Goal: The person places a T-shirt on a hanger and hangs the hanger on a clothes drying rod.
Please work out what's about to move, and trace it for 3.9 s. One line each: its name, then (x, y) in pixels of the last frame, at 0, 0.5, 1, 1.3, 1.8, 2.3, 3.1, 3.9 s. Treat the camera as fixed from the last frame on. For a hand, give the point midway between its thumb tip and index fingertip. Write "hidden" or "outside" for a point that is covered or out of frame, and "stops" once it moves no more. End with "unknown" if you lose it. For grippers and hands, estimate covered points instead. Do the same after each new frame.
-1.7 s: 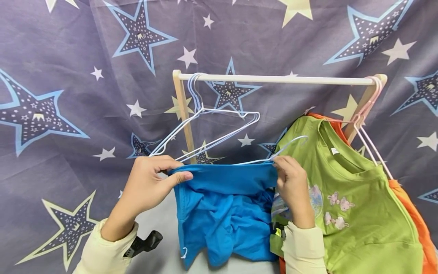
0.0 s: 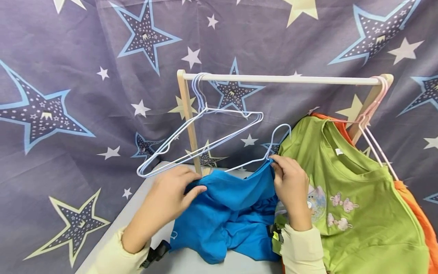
blue T-shirt: (227, 212) (228, 210) (233, 207) (231, 207) (230, 204) (227, 202) (227, 203) (229, 206)
light blue wire hanger: (264, 159) (258, 159) (248, 160) (243, 161) (234, 158) (221, 155) (222, 156) (229, 158)
left hand: (199, 182) (189, 172) (197, 170) (204, 168) (197, 166) (185, 165) (188, 166) (193, 167)
right hand: (265, 159) (260, 158) (251, 160) (248, 161) (245, 162) (259, 160) (259, 161) (256, 165)

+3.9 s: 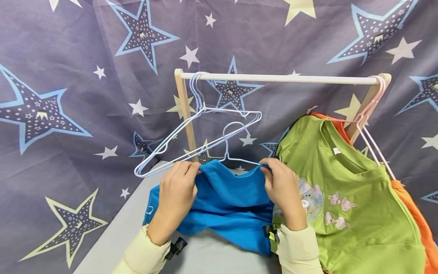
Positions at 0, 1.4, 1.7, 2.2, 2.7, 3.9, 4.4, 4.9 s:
light blue wire hanger: (227, 158) (243, 152) (250, 151) (250, 153) (247, 154) (242, 152) (250, 157) (252, 159)
left hand: (191, 166) (169, 172) (173, 171) (174, 179) (190, 176) (189, 177) (198, 186) (207, 197)
right hand: (254, 165) (261, 158) (266, 156) (267, 157) (264, 158) (239, 161) stops

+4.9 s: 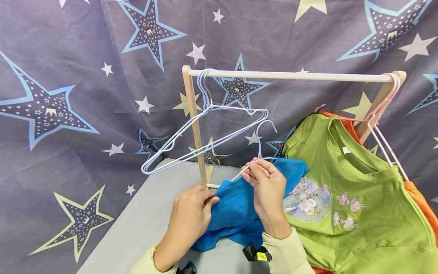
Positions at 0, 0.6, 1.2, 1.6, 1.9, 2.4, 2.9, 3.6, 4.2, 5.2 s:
blue T-shirt: (236, 209) (243, 210) (250, 211) (258, 204) (269, 197) (286, 196) (316, 196) (333, 198) (336, 196) (332, 204)
light blue wire hanger: (259, 158) (262, 158) (271, 149) (287, 138) (300, 130) (323, 118) (351, 113) (361, 119) stops
left hand: (214, 195) (220, 204) (208, 184) (196, 170) (194, 167) (198, 164) stops
right hand: (247, 160) (250, 160) (261, 150) (278, 138) (290, 130) (314, 118) (341, 117) (359, 120) (358, 126) (318, 129)

